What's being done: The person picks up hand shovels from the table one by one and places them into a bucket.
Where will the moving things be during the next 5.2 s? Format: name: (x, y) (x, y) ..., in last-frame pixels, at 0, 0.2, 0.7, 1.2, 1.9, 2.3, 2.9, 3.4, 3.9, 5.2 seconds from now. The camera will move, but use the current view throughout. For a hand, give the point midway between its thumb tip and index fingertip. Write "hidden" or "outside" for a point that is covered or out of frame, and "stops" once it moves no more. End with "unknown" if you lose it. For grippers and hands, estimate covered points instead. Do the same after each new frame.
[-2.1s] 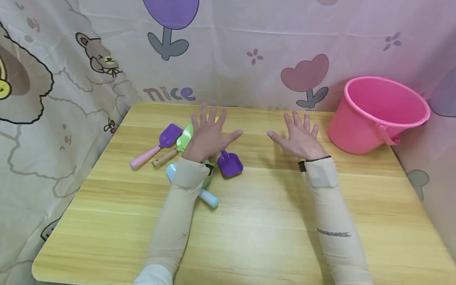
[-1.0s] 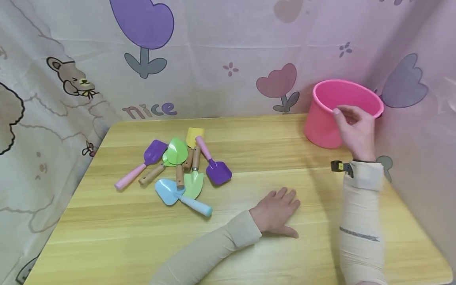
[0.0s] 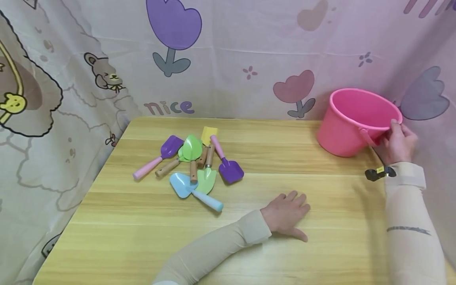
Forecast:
pink plastic bucket: (358, 123) (358, 123) (345, 124) (317, 125) (289, 128) (282, 131) stops
left hand: (305, 228) (305, 228) (305, 228) (305, 229) (306, 228) (305, 227) (296, 202) (242, 150) (168, 132) (139, 161)
right hand: (389, 117) (387, 120) (374, 120) (346, 120) (317, 122) (308, 122) stops

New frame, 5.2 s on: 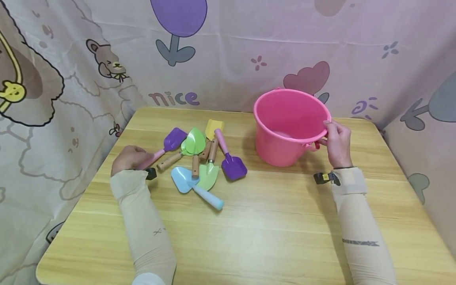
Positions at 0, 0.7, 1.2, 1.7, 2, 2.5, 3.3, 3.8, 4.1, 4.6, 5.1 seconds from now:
purple shovel with pink handle: (162, 151) (164, 151) (167, 146) (171, 139) (171, 137) (173, 135) (175, 130) (179, 126) (183, 123) (189, 119) (200, 116)
left hand: (140, 154) (149, 159) (155, 149) (153, 144) (153, 141) (153, 138) (154, 134) (157, 129) (160, 126) (166, 122) (175, 118)

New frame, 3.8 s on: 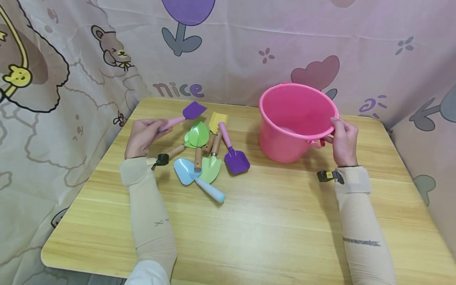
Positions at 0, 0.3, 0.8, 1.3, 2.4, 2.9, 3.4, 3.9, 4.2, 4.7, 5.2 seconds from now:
purple shovel with pink handle: (183, 118) (187, 115) (194, 112) (205, 109) (236, 108) (248, 111) (260, 114) (265, 115) (267, 115) (269, 114) (274, 115)
left hand: (161, 121) (164, 118) (170, 114) (179, 110) (207, 109) (221, 111) (233, 112) (243, 107) (246, 108) (251, 106) (261, 105)

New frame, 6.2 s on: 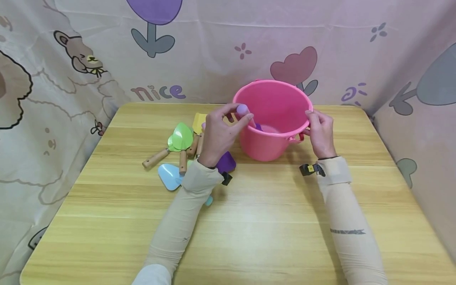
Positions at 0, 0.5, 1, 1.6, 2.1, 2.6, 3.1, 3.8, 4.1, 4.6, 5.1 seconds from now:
left hand: (244, 110) (245, 112) (245, 113) (245, 112) (245, 113) (246, 113) (234, 104) (192, 98) (178, 101) (166, 108) (158, 126)

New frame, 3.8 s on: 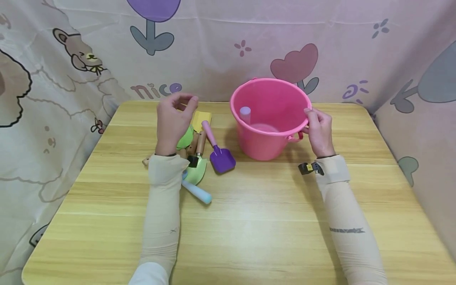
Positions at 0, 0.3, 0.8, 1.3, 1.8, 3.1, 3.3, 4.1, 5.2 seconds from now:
green leaf-shaped trowel with wooden handle: (183, 146) (183, 146) (183, 146) (183, 146) (183, 146) (178, 144) (176, 143) (169, 131) (168, 121)
left hand: (191, 96) (177, 99) (166, 106) (158, 124) (173, 150) (169, 158) (169, 154) (158, 134) (147, 121)

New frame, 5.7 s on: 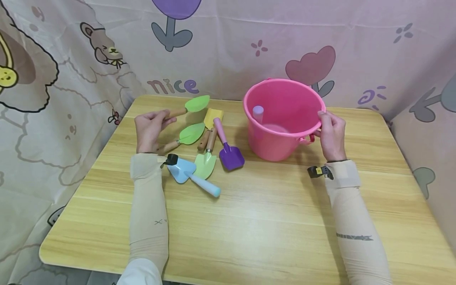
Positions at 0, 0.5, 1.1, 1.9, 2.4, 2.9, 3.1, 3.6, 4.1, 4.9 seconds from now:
green leaf-shaped trowel with wooden handle: (185, 110) (191, 104) (200, 97) (214, 96) (227, 99) (235, 102) (237, 103) (241, 103) (246, 103) (248, 103)
left hand: (163, 109) (167, 104) (172, 97) (184, 94) (196, 96) (205, 99) (208, 100) (213, 99) (221, 98) (226, 96)

